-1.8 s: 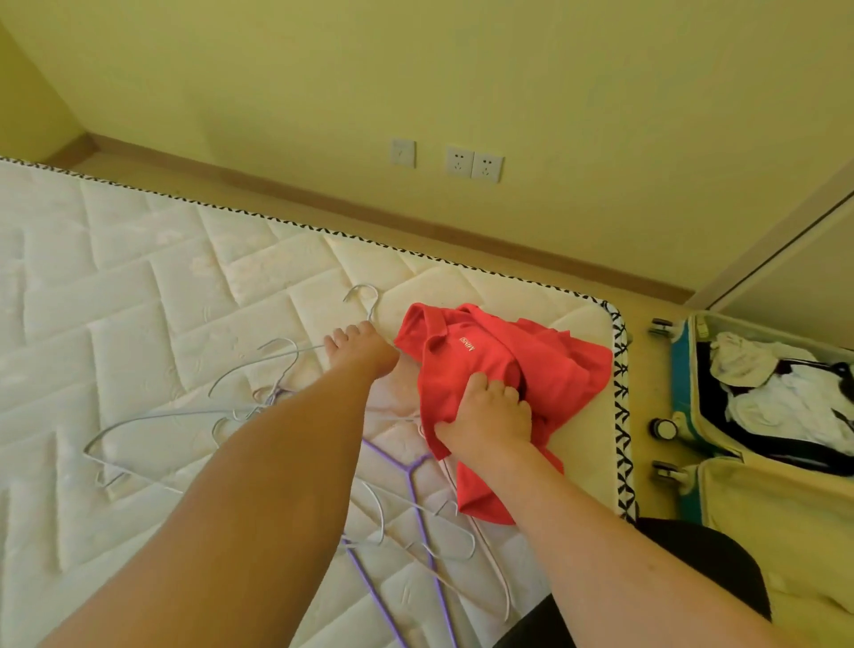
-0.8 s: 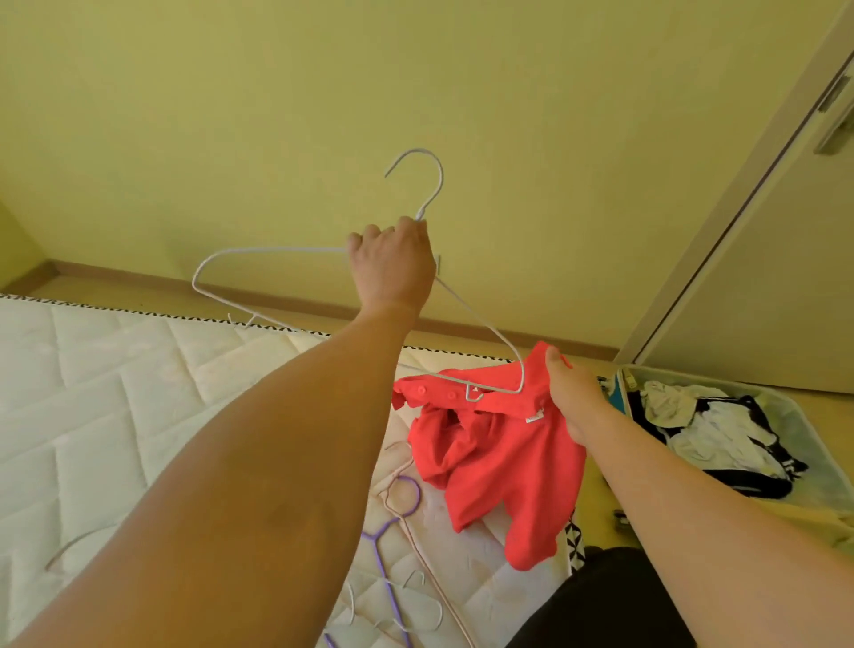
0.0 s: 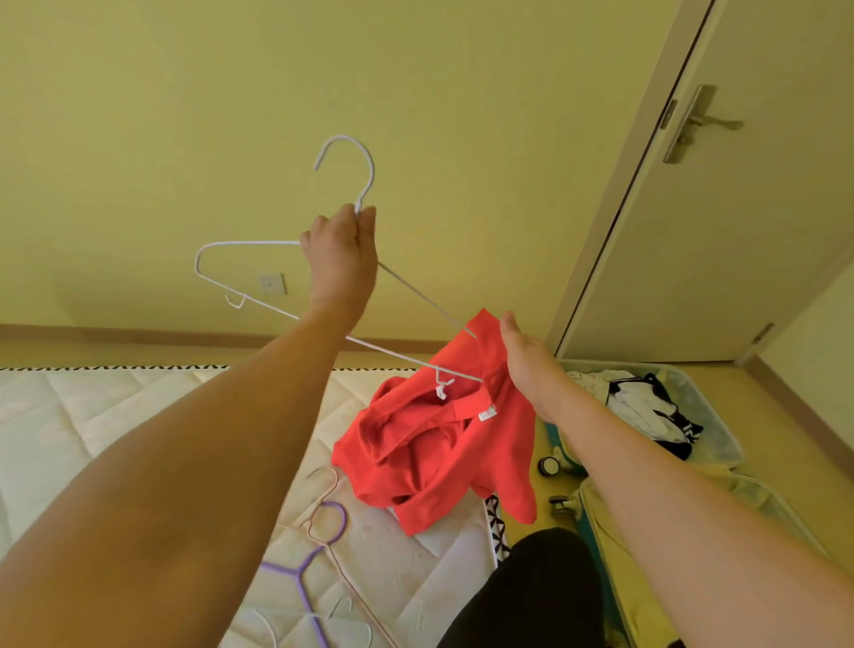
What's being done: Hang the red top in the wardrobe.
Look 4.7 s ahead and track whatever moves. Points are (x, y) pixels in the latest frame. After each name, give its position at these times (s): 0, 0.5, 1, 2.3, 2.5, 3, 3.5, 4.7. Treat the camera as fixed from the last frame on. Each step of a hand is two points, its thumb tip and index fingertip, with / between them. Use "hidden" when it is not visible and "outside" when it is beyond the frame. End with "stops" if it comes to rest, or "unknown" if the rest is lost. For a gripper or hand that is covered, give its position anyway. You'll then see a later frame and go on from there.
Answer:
red polo shirt: (447, 434) (470, 448) (477, 458) (473, 456) (486, 451) (521, 393) (812, 422) hidden
white wire hanger: (347, 294) (410, 349) (451, 338) (496, 388) (522, 354) (586, 280) outside hidden
left hand: (364, 211)/(360, 241) (446, 274)/(443, 295) (403, 422)/(396, 425) (409, 320)/(410, 316) (477, 334)/(478, 332) (510, 260)/(510, 257) (846, 182)/(814, 208) unknown
right hand: (509, 306)/(486, 347) (495, 307)/(502, 359) (503, 345)/(491, 351) (501, 374)/(525, 401) (517, 337)/(539, 358) (612, 240)/(630, 281) outside unknown

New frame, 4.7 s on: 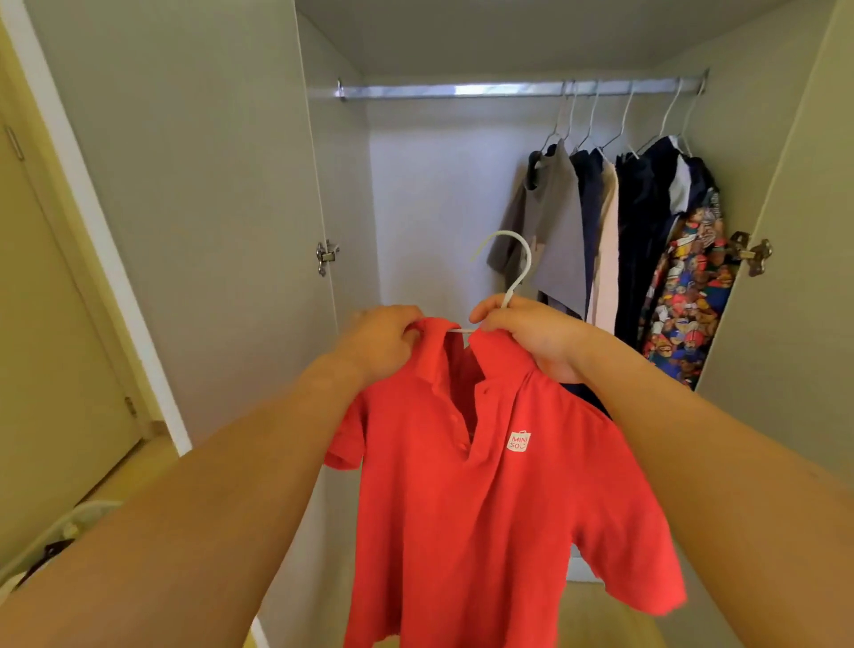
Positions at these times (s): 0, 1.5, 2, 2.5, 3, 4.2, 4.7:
red polo shirt: (474, 488) (496, 383) (492, 361) (467, 375) (466, 345) (494, 345) (503, 355)
white wire hanger: (474, 330) (524, 149) (514, 137) (499, 129) (515, 112) (549, 111) (546, 109)
left hand: (414, 333)/(419, 334) (474, 162)/(483, 160) (477, 177)/(459, 177) (495, 195)/(494, 207) (501, 159)/(501, 173) (544, 148)/(546, 163) (490, 173)/(481, 200)
right hand: (482, 330)/(472, 324) (513, 119)/(523, 126) (505, 90)/(506, 95) (489, 95)/(479, 97) (550, 124)/(545, 129) (582, 137)/(588, 119) (550, 141)/(550, 124)

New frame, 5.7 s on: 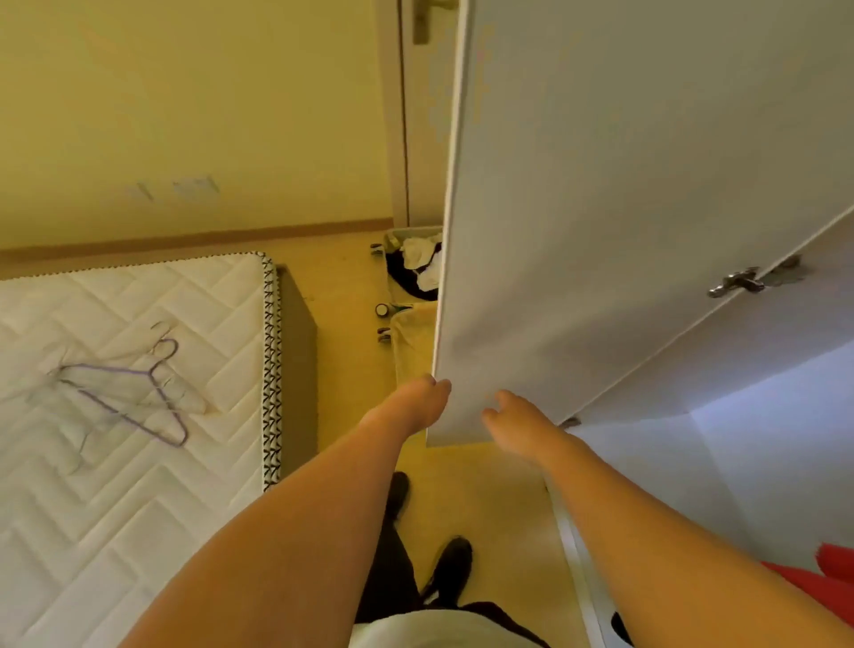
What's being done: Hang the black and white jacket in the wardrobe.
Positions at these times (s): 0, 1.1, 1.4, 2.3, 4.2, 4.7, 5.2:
black and white jacket: (427, 274) (427, 274) (427, 274) (443, 257) (368, 152) (261, 187) (125, 221)
left hand: (438, 379)/(431, 393) (312, 171)/(313, 187) (359, 172)/(361, 181) (422, 268)/(428, 265) (316, 144)/(354, 171) (222, 106)/(239, 102) (52, 190)/(56, 189)
right hand: (487, 407)/(494, 395) (364, 196)/(376, 196) (395, 178)/(404, 182) (439, 271)/(450, 270) unknown

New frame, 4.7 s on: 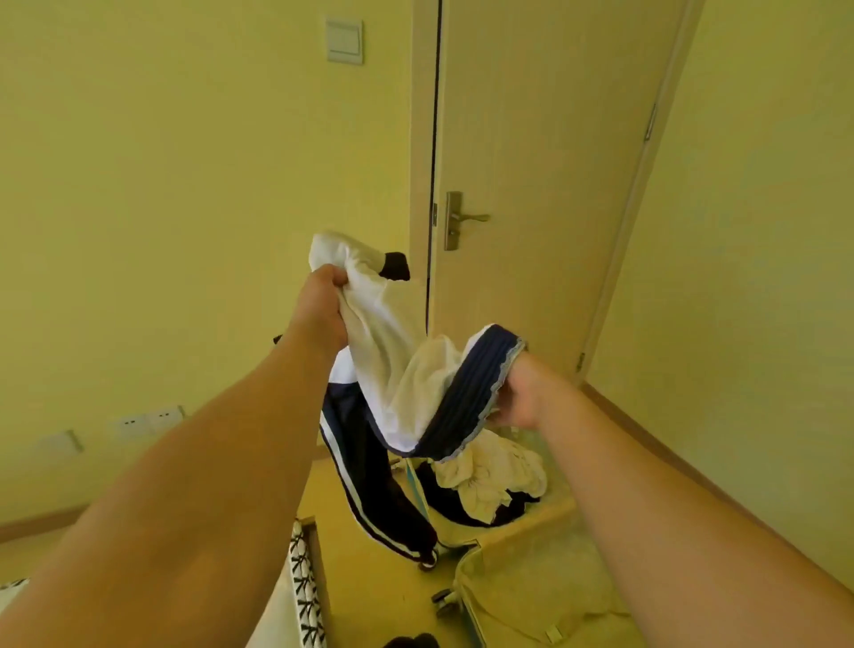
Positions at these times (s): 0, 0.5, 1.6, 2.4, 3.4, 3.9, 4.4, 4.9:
black and white jacket: (400, 387) (126, 498) outside outside outside outside outside (205, 614)
white wire hanger: hidden hidden outside outside outside outside (77, 442) (166, 386)
left hand: (352, 281)/(369, 278) (16, 443)/(29, 437) outside outside outside outside (112, 335)/(121, 350) (228, 473)/(224, 522)
right hand: (476, 360)/(460, 371) (213, 512)/(226, 466) outside/(146, 626) (116, 625)/(114, 622) (219, 529)/(193, 539) (166, 494)/(126, 498) (184, 433)/(181, 428) (231, 400)/(226, 399)

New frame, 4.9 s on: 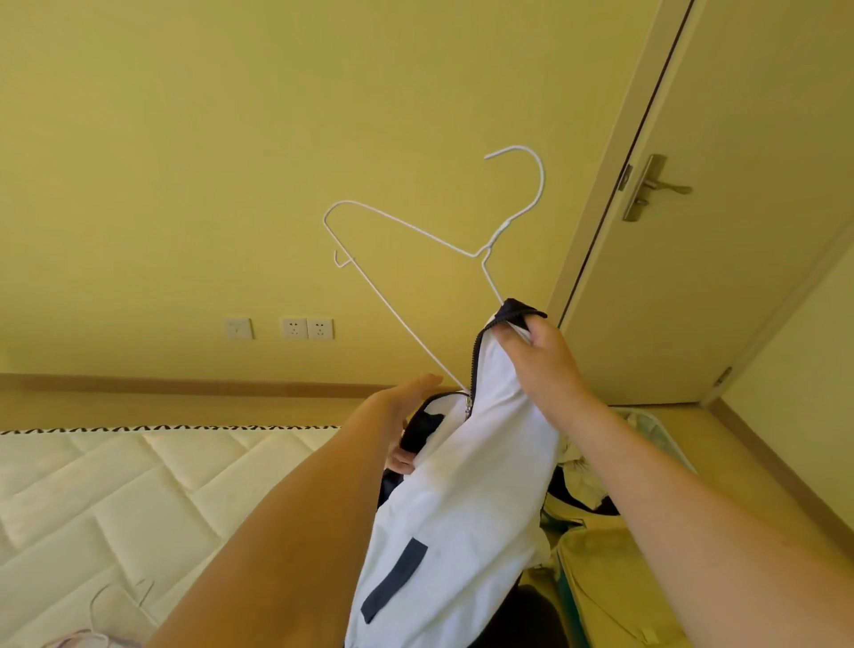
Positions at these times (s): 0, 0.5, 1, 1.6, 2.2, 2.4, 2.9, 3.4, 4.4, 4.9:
black and white jacket: (454, 501) (456, 418) (428, 481) (444, 497) (468, 517) (476, 521) (490, 495) (564, 495) hidden hidden
white wire hanger: (440, 294) (466, 210) (456, 355) (467, 392) (490, 424) (498, 439) (526, 392) (657, 356) hidden hidden
left hand: (454, 387)/(431, 429) (378, 176)/(405, 196) (367, 270)/(402, 293) (368, 325)/(368, 324) (385, 358)/(383, 354) (384, 346)/(401, 334) (435, 359)/(446, 330) (607, 328)/(577, 343) unknown
right hand: (496, 321)/(489, 319) (539, 279)/(534, 301) (491, 381)/(504, 374) (508, 403)/(509, 425) (510, 430)/(521, 453) (518, 441)/(531, 466) (534, 387)/(538, 414) (661, 314)/(684, 347) unknown

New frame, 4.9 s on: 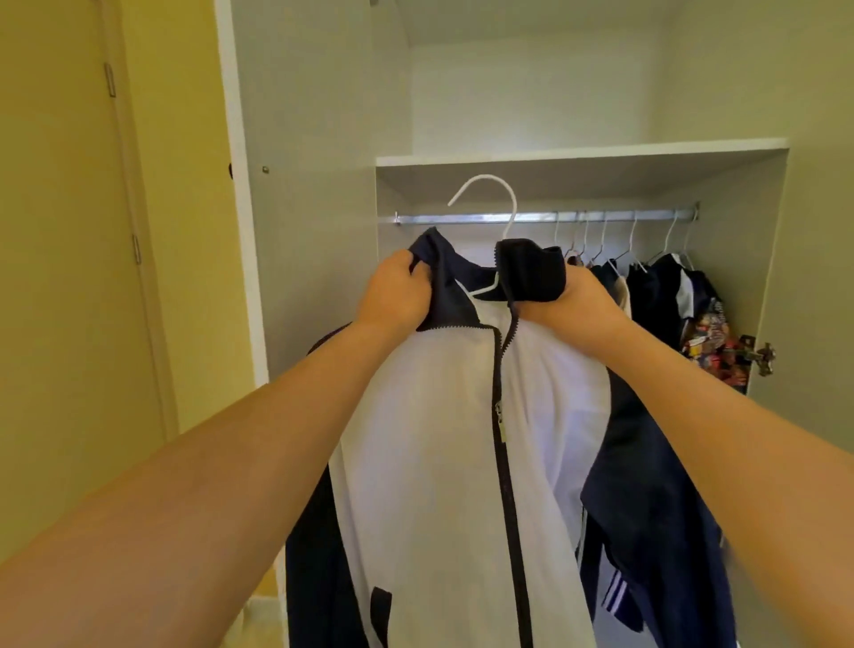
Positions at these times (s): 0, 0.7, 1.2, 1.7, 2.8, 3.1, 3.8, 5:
black and white jacket: (494, 461) (533, 321) (543, 329) (536, 338) (522, 316) (526, 317) (529, 323) (536, 316)
white wire hanger: (487, 290) (534, 208) (535, 252) (525, 276) (520, 256) (529, 254) (540, 252) (543, 241)
left hand: (420, 264)/(428, 275) (491, 232)/(490, 239) (501, 260)/(504, 273) (499, 275)/(499, 278) (519, 222)/(519, 232) (513, 232)/(518, 238) (490, 277)/(488, 283) (513, 295)/(507, 303)
right hand: (514, 304)/(525, 304) (548, 236)/(546, 236) (554, 267)/(550, 265) (543, 290)/(547, 297) (519, 269)/(515, 268) (529, 261)/(526, 259) (538, 254)/(537, 260) (542, 239)/(550, 238)

